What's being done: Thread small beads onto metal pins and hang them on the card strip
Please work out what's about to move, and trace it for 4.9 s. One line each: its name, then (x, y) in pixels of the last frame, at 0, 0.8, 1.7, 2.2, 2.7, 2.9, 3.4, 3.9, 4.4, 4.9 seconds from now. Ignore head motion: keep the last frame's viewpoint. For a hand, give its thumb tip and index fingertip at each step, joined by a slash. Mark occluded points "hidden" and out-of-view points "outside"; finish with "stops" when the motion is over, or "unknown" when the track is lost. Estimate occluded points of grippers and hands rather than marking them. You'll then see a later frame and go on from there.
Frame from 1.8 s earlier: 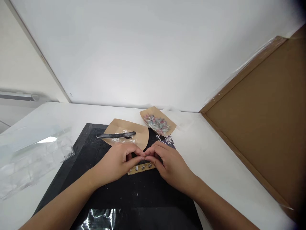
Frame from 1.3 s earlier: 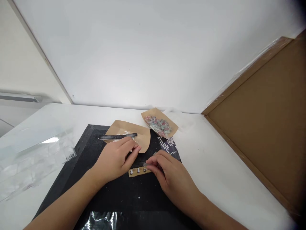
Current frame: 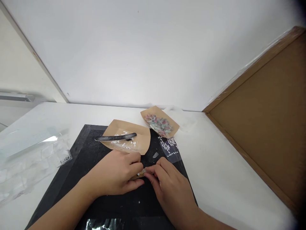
cardboard strip with metal pins: (142, 174) (148, 169) (148, 168) (144, 172) (146, 171) (146, 172) (142, 174) stops
left hand: (142, 179)/(137, 175) (146, 175)/(143, 177) (148, 172)/(140, 177) (144, 175)/(140, 175) (143, 174)/(142, 176) (144, 173)/(143, 175) (139, 183)/(137, 175) (139, 179)/(136, 176) stops
right hand: (149, 170)/(149, 175) (151, 170)/(153, 181) (152, 170)/(151, 183) (149, 171)/(152, 177) (151, 175)/(153, 176) (151, 173)/(152, 176) (148, 174)/(148, 173) (148, 171)/(149, 174) (149, 168)/(151, 173) (150, 169)/(150, 170)

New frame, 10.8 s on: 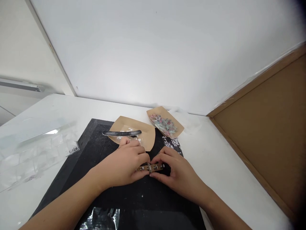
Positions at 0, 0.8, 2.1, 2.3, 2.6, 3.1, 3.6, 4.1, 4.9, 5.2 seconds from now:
cardboard strip with metal pins: (150, 168) (154, 169) (154, 169) (154, 169) (158, 171) (158, 171) (158, 171) (158, 171) (156, 169) (158, 169)
translucent gray nail tip: hidden (161, 154) (161, 152) (165, 147) (164, 154) (163, 161) (163, 164) (165, 163) (159, 166) (159, 167)
left hand: (149, 170)/(145, 166) (155, 176)/(152, 165) (149, 173)/(147, 170) (154, 178)/(149, 168) (154, 161)/(156, 159) (162, 160)/(160, 163) (165, 163)/(158, 163) (156, 153)/(153, 157) (153, 170)/(157, 168) (153, 172)/(155, 172)
right hand: (153, 173)/(153, 165) (174, 140)/(174, 144) (164, 151)/(163, 152) (166, 148)/(165, 148) (165, 155)/(160, 149) (162, 164)/(160, 157) (160, 178)/(157, 158) (161, 170)/(161, 161) (157, 174)/(155, 164) (157, 173)/(154, 164)

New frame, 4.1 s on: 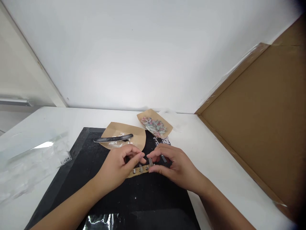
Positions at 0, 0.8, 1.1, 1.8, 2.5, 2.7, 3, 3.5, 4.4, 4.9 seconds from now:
cardboard strip with metal pins: (140, 171) (144, 168) (146, 168) (146, 169) (150, 167) (150, 167) (151, 167) (151, 166) (140, 170) (140, 170)
small metal pin with white top: (154, 166) (154, 166) (154, 166) (154, 166) (154, 166) (154, 166) (154, 166) (154, 166) (157, 155) (150, 164)
left hand: (143, 153)/(142, 158) (143, 170)/(147, 169) (144, 172)/(146, 172) (144, 173)/(147, 172) (151, 171)/(151, 169) (150, 171)/(146, 172) (150, 171)/(148, 170) (151, 173)/(152, 166) (142, 159)/(144, 155) (146, 167)/(154, 162)
right hand: (149, 170)/(148, 160) (147, 175)/(145, 165) (147, 174)/(145, 165) (147, 176)/(146, 165) (160, 143)/(159, 139) (159, 145)/(159, 140) (158, 150)/(156, 145) (158, 174)/(153, 162) (155, 156)/(156, 158) (150, 165)/(147, 172)

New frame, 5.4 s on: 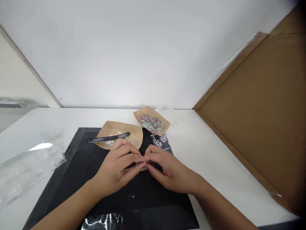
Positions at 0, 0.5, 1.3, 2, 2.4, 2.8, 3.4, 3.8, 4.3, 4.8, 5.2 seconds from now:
small metal pin with white top: (147, 162) (145, 160) (145, 162) (147, 154) (150, 151) (148, 161) (151, 165) (150, 164) (150, 161) (151, 163) (152, 163)
left hand: (143, 163)/(147, 161) (143, 162)/(147, 159) (141, 161)/(146, 163) (119, 135)/(119, 135) (118, 135)/(117, 134) (128, 146)/(131, 141) (144, 179)/(143, 158) (141, 178)/(141, 157) (137, 171)/(140, 162) stops
right hand: (146, 165)/(145, 170) (146, 161)/(147, 172) (147, 160)/(144, 172) (146, 155)/(149, 159) (149, 153)/(150, 154) (148, 163)/(149, 163) (153, 165)/(151, 166) (153, 165)/(154, 167) (151, 164)/(152, 161) (152, 164)/(152, 165) (152, 167)/(152, 163)

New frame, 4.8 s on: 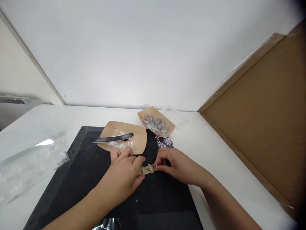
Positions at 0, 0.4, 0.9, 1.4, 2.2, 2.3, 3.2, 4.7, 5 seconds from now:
small translucent nail tip: hidden hidden hidden hidden hidden hidden (162, 118) (131, 138) (131, 137)
left hand: (141, 174)/(145, 164) (142, 175)/(145, 163) (125, 139)/(124, 143) (115, 134)/(113, 135) (117, 135)/(116, 134) (118, 135)/(116, 134) (119, 136)/(117, 135) (127, 140)/(130, 139) (128, 140)/(130, 138)
right hand: (156, 167)/(157, 169) (157, 170)/(157, 166) (169, 132)/(166, 135) (160, 132)/(159, 127) (160, 124)/(164, 125) (159, 123)/(164, 125) (160, 119)/(164, 121) (129, 145)/(137, 141) (129, 142)/(131, 137)

